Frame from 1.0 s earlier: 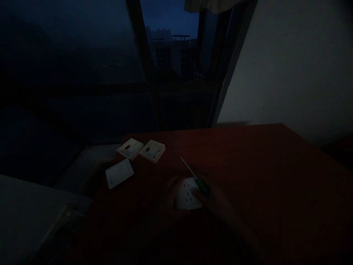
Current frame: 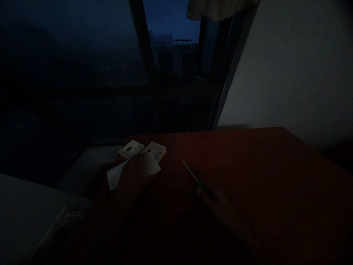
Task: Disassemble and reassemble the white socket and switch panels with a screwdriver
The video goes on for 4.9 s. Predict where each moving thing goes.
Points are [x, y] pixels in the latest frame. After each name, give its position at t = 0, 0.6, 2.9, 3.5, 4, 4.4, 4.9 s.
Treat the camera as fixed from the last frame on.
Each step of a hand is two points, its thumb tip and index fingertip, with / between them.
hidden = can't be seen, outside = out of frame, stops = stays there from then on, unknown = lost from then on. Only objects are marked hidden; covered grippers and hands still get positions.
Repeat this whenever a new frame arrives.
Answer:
white five-hole socket panel: [149, 165] [149, 164] [144, 171] stops
green-handled screwdriver: [198, 182] [178, 174] [167, 160] stops
left hand: [151, 172]/[147, 154] [152, 173]/[147, 153] [221, 203]/[221, 195] unknown
right hand: [199, 189]/[195, 184] [184, 181]/[176, 172] [202, 168]/[197, 168] [202, 167]/[197, 169] [202, 167]/[197, 168] [202, 168]/[196, 168] [200, 169]/[194, 171]

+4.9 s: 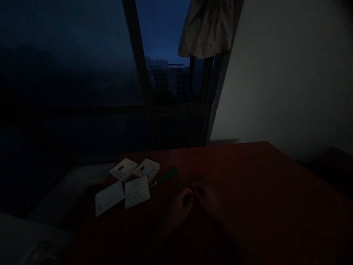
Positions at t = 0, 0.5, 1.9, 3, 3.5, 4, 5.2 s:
green-handled screwdriver: [161, 179] [161, 179] [161, 179] [161, 179] [169, 174] [175, 177] [198, 177]
left hand: [192, 199]/[196, 196] [192, 201]/[197, 196] [190, 201]/[193, 191] [190, 202]/[195, 191] [169, 179]/[172, 171] [169, 181]/[176, 173] [162, 171]/[161, 169]
right hand: [195, 188]/[189, 190] [195, 187]/[189, 189] [196, 191]/[189, 189] [196, 190]/[190, 190] [197, 189]/[190, 188] [201, 186]/[195, 175] [200, 184]/[198, 181]

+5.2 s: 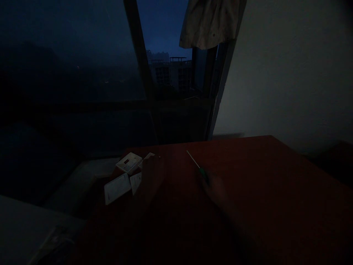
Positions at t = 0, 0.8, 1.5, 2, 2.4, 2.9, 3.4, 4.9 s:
white five-hole socket panel: [136, 183] [136, 183] [136, 183] [136, 183] [136, 183] [148, 182] [166, 185] [188, 204]
green-handled screwdriver: [201, 170] [204, 168] [210, 166] [216, 189] [219, 192] [220, 191] [214, 182] [224, 246]
white square mounting box: [149, 160] [174, 179] [200, 198] [201, 198] [203, 198] [203, 198] [203, 190] [206, 188]
right hand: [202, 176]/[200, 174] [203, 174]/[201, 171] [208, 174]/[206, 171] [216, 195]/[214, 189] [219, 200]/[217, 195] [219, 201]/[218, 193] [217, 193]/[214, 182] outside/[225, 243]

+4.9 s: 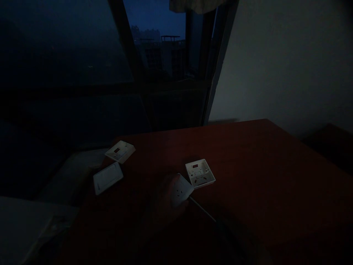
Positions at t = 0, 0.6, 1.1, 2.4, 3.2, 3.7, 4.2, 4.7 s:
white five-hole socket panel: [181, 190] [181, 189] [183, 190] [184, 193] [182, 180] [193, 177] stops
green-handled screwdriver: [217, 222] [219, 222] [214, 218] [227, 200] [210, 170] [215, 168] [213, 171] [210, 172]
white square mounting box: [200, 173] [200, 173] [200, 173] [200, 173] [198, 173] [196, 186] stops
white socket cover frame: [182, 190] [182, 189] [184, 188] [171, 163] stops
left hand: [183, 201]/[180, 176] [182, 198]/[177, 173] [185, 201]/[181, 173] [187, 207]/[181, 174] [182, 192]/[178, 165] [195, 192]/[195, 164] [194, 195]/[194, 165] [194, 188]/[192, 166]
right hand: [224, 241]/[218, 220] [225, 238]/[220, 218] [220, 233]/[215, 215] [234, 210]/[229, 199] [211, 175]/[208, 171] [214, 172]/[212, 179] [212, 174]/[210, 181] [208, 178]/[206, 179]

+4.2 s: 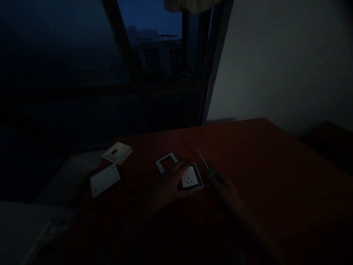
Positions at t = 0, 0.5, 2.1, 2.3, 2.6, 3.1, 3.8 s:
left hand: [192, 195]/[192, 165] [191, 189]/[190, 166] [149, 185]/[150, 177] [158, 182]/[158, 174] [163, 183]/[164, 175] [185, 177]/[189, 175] [196, 176]/[197, 179]
right hand: [210, 174]/[208, 181] [206, 178]/[204, 179] [209, 180]/[207, 177] stops

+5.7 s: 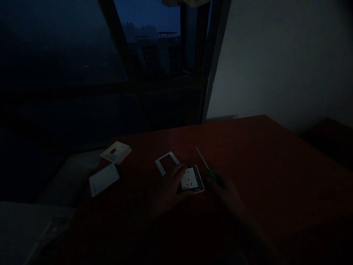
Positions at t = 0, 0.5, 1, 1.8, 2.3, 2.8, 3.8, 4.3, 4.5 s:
green-handled screwdriver: [210, 171] [214, 173] [214, 177] [228, 174] [225, 169] [224, 168] [212, 166] [206, 165] [204, 167]
left hand: [190, 192]/[190, 167] [193, 193]/[191, 168] [193, 196]/[191, 169] stops
right hand: [209, 179]/[206, 176] [217, 182]/[213, 173] [217, 185]/[212, 177] [238, 176]/[235, 166] [229, 165]/[229, 159] [227, 166]/[227, 158] [206, 165]/[211, 151] [207, 160]/[207, 153] [205, 163]/[205, 159]

